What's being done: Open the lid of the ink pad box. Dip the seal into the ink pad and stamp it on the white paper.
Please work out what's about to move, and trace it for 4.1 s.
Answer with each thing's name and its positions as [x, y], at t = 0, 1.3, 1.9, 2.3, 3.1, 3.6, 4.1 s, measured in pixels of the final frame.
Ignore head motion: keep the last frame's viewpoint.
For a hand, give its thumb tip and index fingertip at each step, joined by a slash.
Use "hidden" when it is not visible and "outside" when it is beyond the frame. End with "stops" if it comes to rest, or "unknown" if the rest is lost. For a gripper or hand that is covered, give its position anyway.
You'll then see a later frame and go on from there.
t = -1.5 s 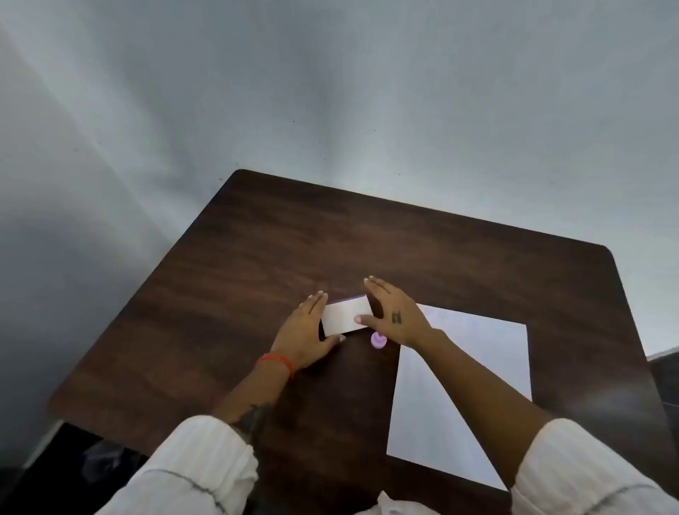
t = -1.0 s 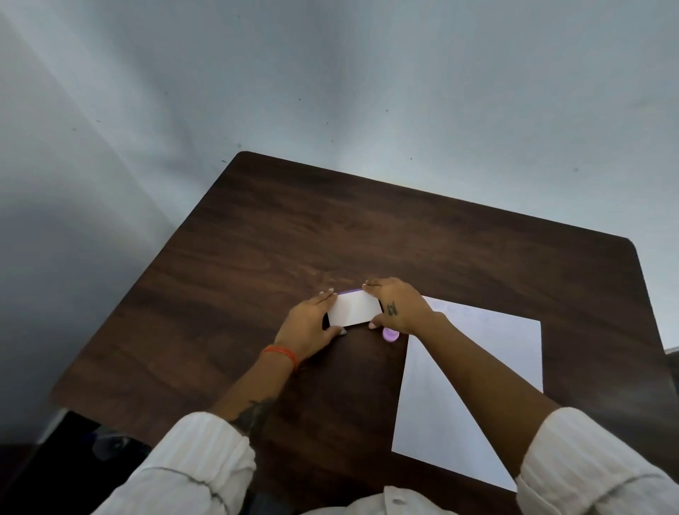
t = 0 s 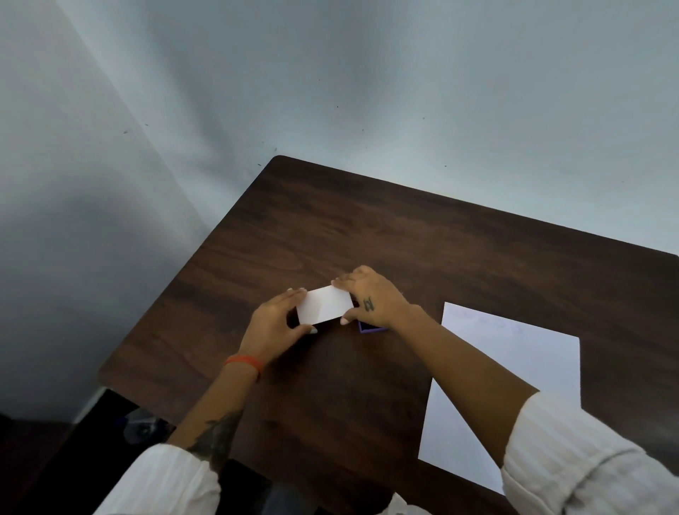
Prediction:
white ink pad lid: [325, 305] [311, 322] stops
small pink stamp: hidden [424, 338] [428, 330] [432, 338] [447, 339] [453, 343] [445, 338]
left hand: [315, 329]/[303, 287] [419, 353]/[417, 322] [425, 340]/[421, 322] [424, 344]/[418, 324] [419, 349]/[415, 330] [416, 352]/[411, 330] [392, 340]/[385, 311]
right hand: [340, 318]/[333, 275] [418, 332]/[422, 321] [423, 328]/[424, 324] [427, 333]/[424, 329] [442, 331]/[443, 330] [447, 336]/[448, 334] [440, 333]/[442, 329]

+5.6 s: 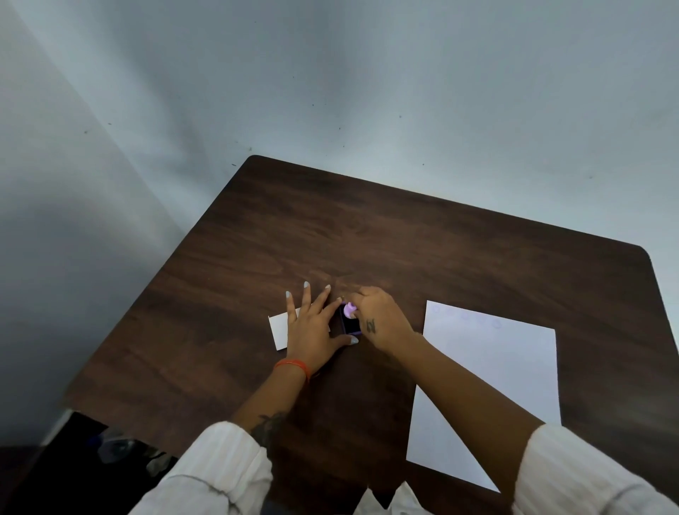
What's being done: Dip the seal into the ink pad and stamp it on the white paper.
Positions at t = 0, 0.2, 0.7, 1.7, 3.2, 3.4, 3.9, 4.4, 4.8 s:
small pink stamp: [351, 310] [349, 313] [348, 313] [489, 330] [514, 324] [511, 323] [509, 324] [560, 302] [518, 341]
left hand: [357, 334]/[341, 293] [356, 333]/[339, 293] [354, 331]/[340, 292] [422, 337]/[409, 285] [483, 363]/[469, 312] [483, 362]/[469, 311] [480, 362]/[467, 310] [481, 343]/[466, 292] [423, 355]/[410, 308]
right hand: [358, 320]/[351, 307] [354, 320]/[345, 295] [350, 328]/[345, 296] [493, 333]/[482, 322] [516, 327]/[516, 313] [514, 330]/[513, 312] [513, 337]/[510, 321] [555, 302]/[553, 298] [519, 343]/[511, 336]

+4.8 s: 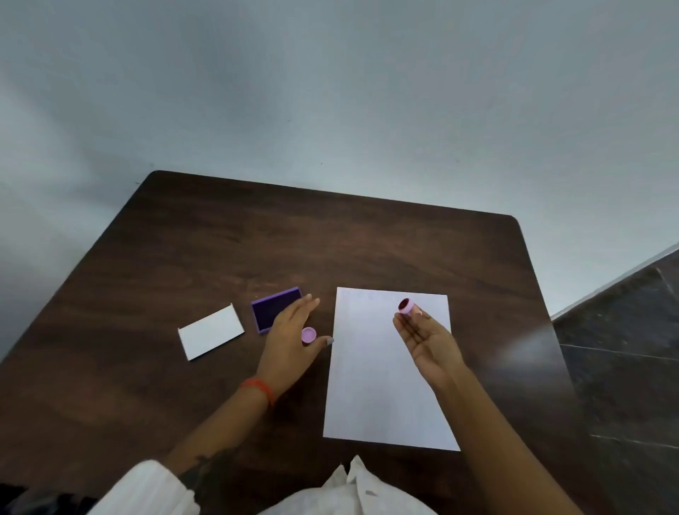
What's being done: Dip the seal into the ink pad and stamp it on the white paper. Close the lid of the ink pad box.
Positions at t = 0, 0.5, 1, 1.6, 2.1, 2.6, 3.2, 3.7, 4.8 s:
small pink stamp: [408, 308] [348, 332] [342, 333] [323, 328] [321, 329] [320, 329] [317, 332] [324, 332] [317, 325]
left hand: [330, 336]/[315, 295] [314, 346]/[301, 317] [315, 342]/[310, 324] [312, 335]/[308, 317] [314, 337]/[308, 322] [314, 336]/[307, 322] [315, 337]/[308, 323] [318, 338]/[312, 326] [305, 350]/[297, 320]
right hand: [410, 310]/[403, 304] [349, 332]/[344, 327] [338, 333]/[338, 327] [316, 325]/[319, 318] [312, 330]/[314, 320] [315, 326]/[315, 318] [317, 325]/[316, 323] [312, 334]/[314, 327] [308, 322]/[316, 324]

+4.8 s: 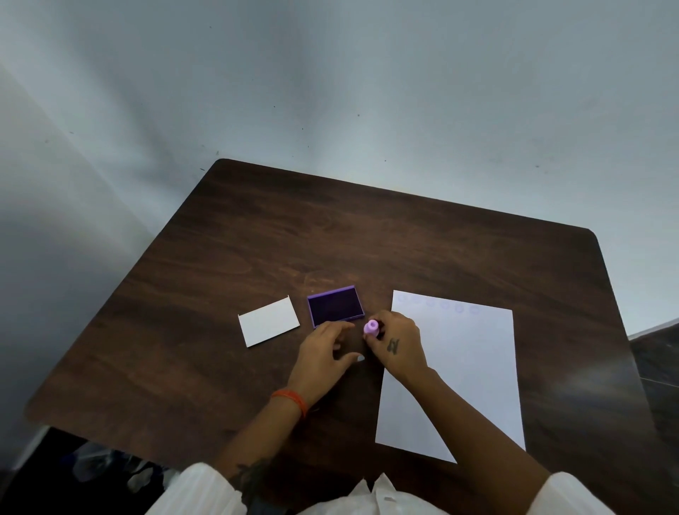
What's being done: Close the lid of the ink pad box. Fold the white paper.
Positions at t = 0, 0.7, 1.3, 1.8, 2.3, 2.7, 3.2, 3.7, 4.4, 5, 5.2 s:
white ink pad lid: [268, 322] [268, 322] [270, 322] [277, 317] [337, 302] [339, 306] stops
left hand: [360, 352]/[353, 320] [327, 327]/[309, 287] [270, 342]/[243, 302] [267, 334]/[251, 301] [324, 315]/[312, 278] [330, 320]/[317, 285] stops
right hand: [364, 323]/[370, 326] [329, 310]/[345, 277] [284, 332]/[276, 289] [295, 324]/[286, 286] [354, 312]/[350, 275] [356, 315]/[350, 280] [355, 315]/[348, 281] stops

